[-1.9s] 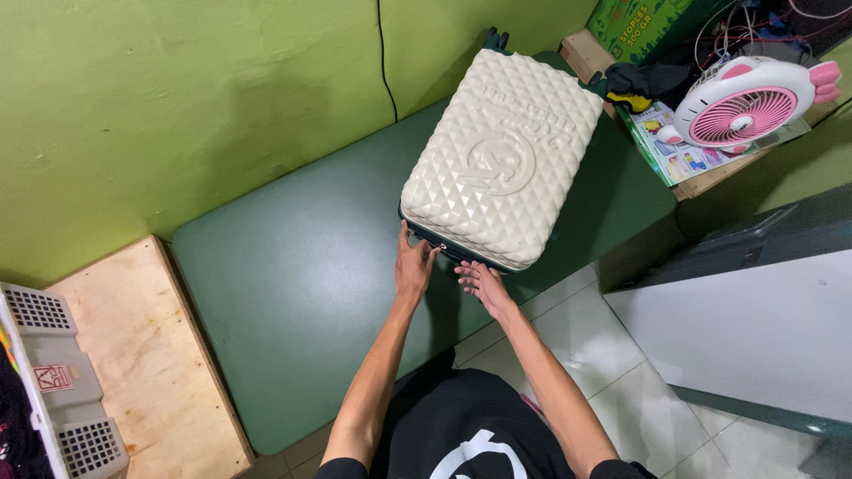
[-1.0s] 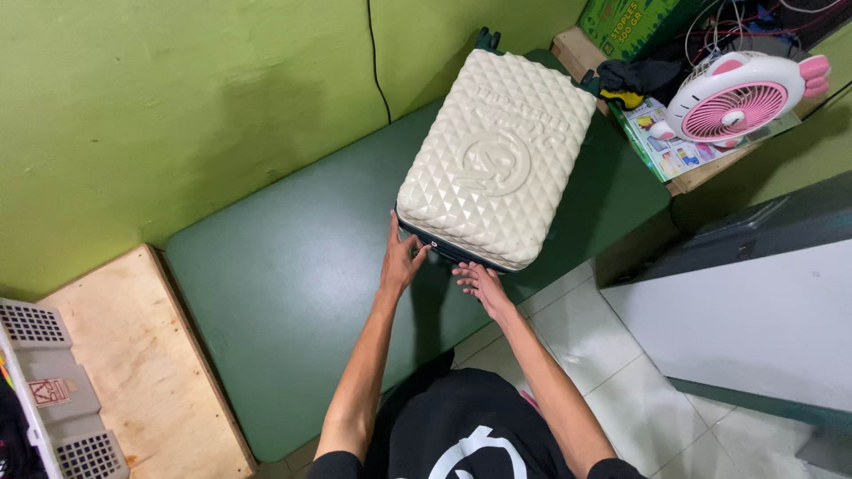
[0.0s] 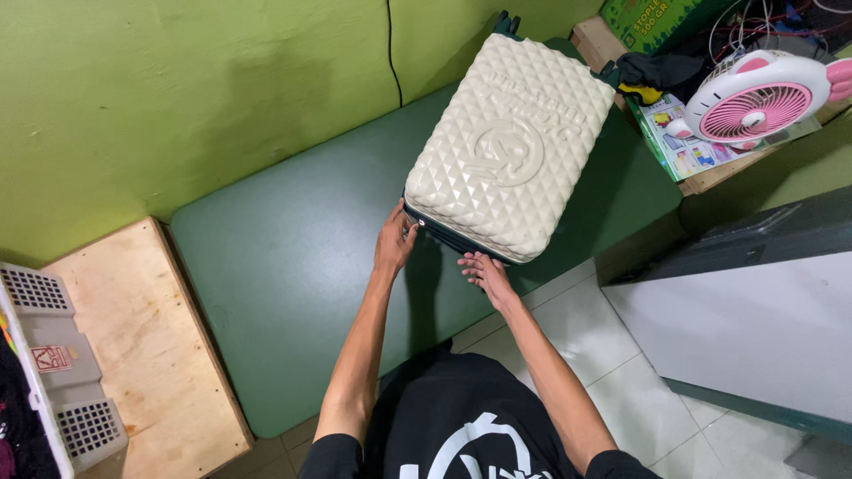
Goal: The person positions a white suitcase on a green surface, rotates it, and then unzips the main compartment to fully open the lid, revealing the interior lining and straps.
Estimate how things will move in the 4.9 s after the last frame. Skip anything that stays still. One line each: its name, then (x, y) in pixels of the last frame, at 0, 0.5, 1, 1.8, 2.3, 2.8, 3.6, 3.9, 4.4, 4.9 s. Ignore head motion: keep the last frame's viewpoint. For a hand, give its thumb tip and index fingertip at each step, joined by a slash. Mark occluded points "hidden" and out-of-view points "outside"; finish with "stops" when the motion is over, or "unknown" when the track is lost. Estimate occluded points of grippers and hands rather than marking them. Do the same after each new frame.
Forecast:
left hand: (414, 227)/(406, 231) (413, 225)/(406, 225) (412, 226)/(406, 221) (413, 225)/(403, 227) (413, 223)/(405, 223) (410, 222)/(402, 220) (408, 222)/(403, 201) (408, 223)/(400, 223) (404, 227)/(395, 226) (413, 230)/(406, 223)
right hand: (477, 253)/(466, 257) (477, 253)/(465, 258) (478, 253)/(466, 258) (479, 253)/(467, 259) (480, 252)/(468, 258) (476, 251)/(465, 256) (484, 249)/(474, 254) (488, 246)/(480, 253) (494, 250)/(487, 257) (509, 251)/(501, 259)

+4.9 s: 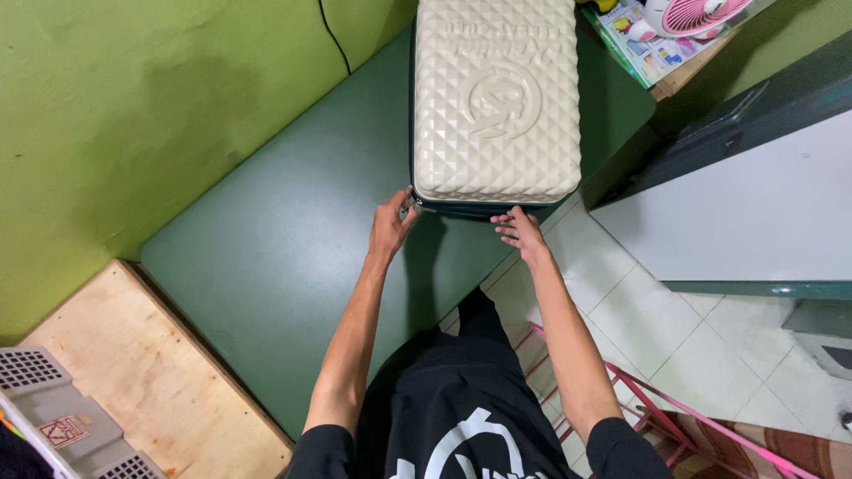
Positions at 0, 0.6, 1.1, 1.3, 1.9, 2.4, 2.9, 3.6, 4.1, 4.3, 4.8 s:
white quilted hard-shell suitcase: (495, 93) (497, 99) (498, 99) (493, 98) (492, 101) (498, 102) (508, 103) (509, 99) stops
left hand: (415, 206)/(406, 200) (416, 211)/(409, 196) (421, 208)/(411, 205) (417, 206)/(403, 206) (416, 205)/(404, 203) (416, 202)/(418, 197) (439, 209)/(442, 205) (454, 213)/(456, 204) (453, 206)/(454, 196) (456, 210)/(456, 204) (465, 209)/(462, 206)
right hand: (512, 209)/(505, 219) (492, 216)/(486, 220) (463, 213)/(457, 219) (448, 215)/(446, 223) (443, 215)/(441, 223) (449, 218)/(445, 223) (465, 218)/(470, 221) (473, 214)/(468, 217) (474, 213)/(474, 216) (476, 213)/(477, 219) (477, 219)/(479, 222)

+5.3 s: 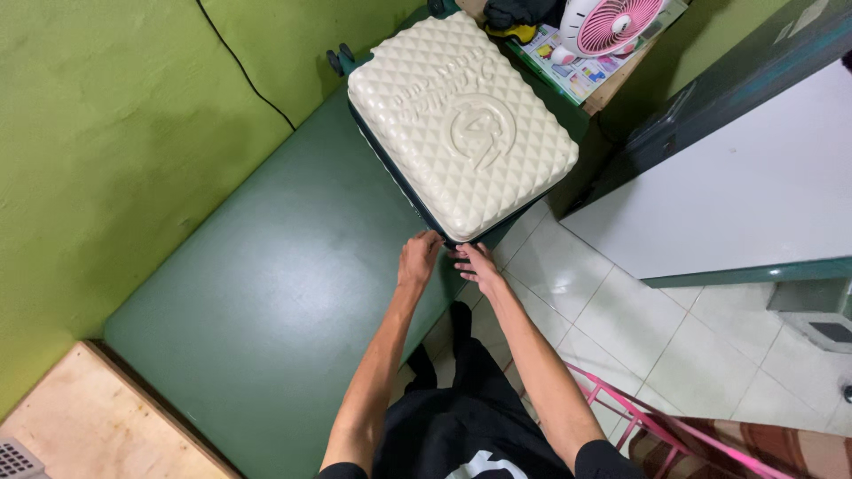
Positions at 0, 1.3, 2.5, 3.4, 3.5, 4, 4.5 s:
white quilted hard-shell suitcase: (461, 125) (494, 109) (495, 117) (447, 130) (449, 127) (452, 128) (441, 141)
left hand: (440, 241)/(438, 240) (486, 219)/(485, 214) (474, 233)/(472, 227) (388, 218)/(370, 188) (367, 216)/(334, 167) (349, 213)/(334, 159) (355, 233)/(339, 202)
right hand: (459, 246)/(462, 249) (523, 226)/(518, 227) (525, 228)/(548, 211) (538, 215)/(536, 193) (538, 208)/(538, 191) (500, 212)/(513, 213) (513, 208)/(516, 216)

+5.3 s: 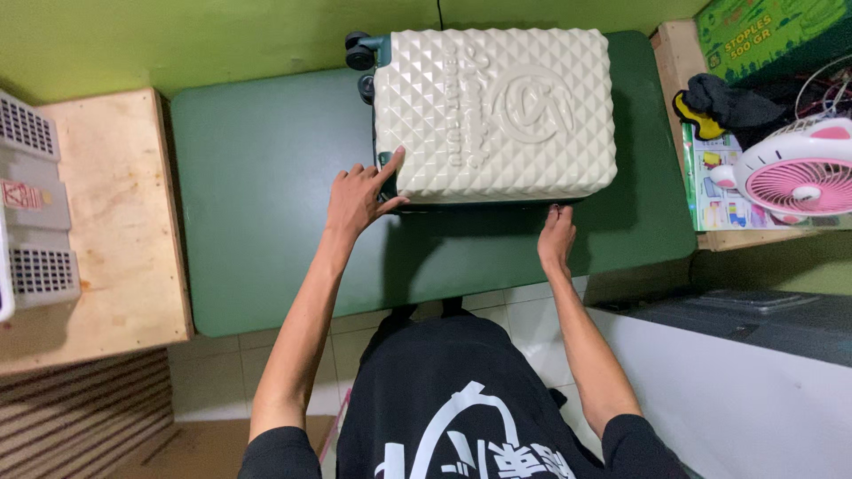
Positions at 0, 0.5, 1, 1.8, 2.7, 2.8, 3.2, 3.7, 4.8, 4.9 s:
right hand: (554, 207)/(555, 212) (551, 200)/(552, 205) (547, 201)/(547, 209) (538, 201)/(541, 211) (524, 205)/(529, 212) (523, 205)/(528, 213) (518, 207)/(524, 213) (515, 209)/(522, 213) (508, 214)/(514, 214) (508, 213)/(513, 214)

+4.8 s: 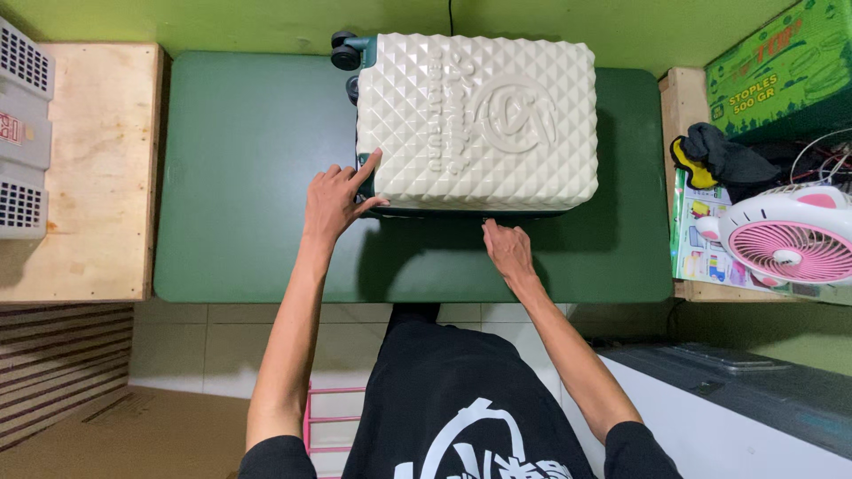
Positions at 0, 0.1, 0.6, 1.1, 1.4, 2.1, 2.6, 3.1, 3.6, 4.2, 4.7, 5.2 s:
white quilted hard-shell suitcase: (477, 124) (476, 124) (477, 124) (477, 125) (476, 124) (477, 123) (475, 123) (476, 122) (479, 123) (487, 126) (487, 121) (495, 122)
left hand: (388, 204)/(378, 149) (388, 203)/(378, 149) (388, 205)/(379, 150) (389, 206)/(379, 151) (388, 205)/(379, 151) (387, 203)/(378, 149) (387, 203)/(378, 149) (388, 203)/(379, 149) (392, 203)/(383, 149) (396, 205)/(377, 165) (405, 226)/(369, 209) (393, 227)/(370, 198)
right hand: (484, 230)/(490, 230) (484, 229)/(489, 231) (480, 230)/(486, 230) (474, 230)/(481, 231) (469, 228)/(476, 231) (463, 226)/(470, 230) (459, 225)/(466, 231) (450, 226)/(458, 230) (446, 227)/(454, 229) stops

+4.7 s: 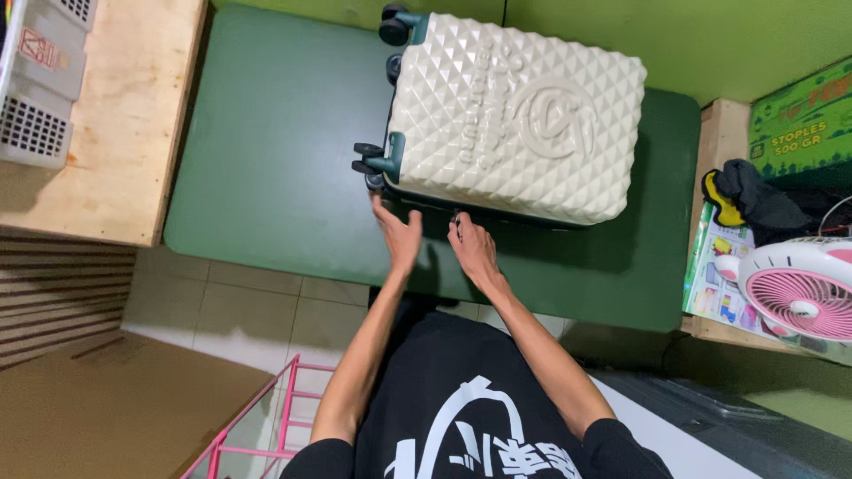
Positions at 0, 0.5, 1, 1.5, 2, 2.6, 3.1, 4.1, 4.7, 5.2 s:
white quilted hard-shell suitcase: (514, 121) (522, 124) (523, 126) (524, 128) (525, 126) (526, 128) (529, 123) (528, 129) stops
left hand: (415, 214)/(382, 191) (403, 213)/(384, 181) (401, 215)/(387, 180) (400, 215)/(385, 181) (400, 215)/(384, 180) (402, 213)/(389, 180) (399, 212)/(393, 181) (384, 210)/(398, 184) (381, 209)/(402, 188) (381, 209)/(403, 189)
right hand: (450, 226)/(458, 227) (450, 224)/(456, 226) (446, 225)/(451, 223) (439, 224)/(447, 226) (432, 223)/(440, 223) (429, 223)/(436, 222) (429, 221)/(435, 217) (418, 217)/(424, 215) (412, 217)/(417, 215) (406, 216)/(411, 218)

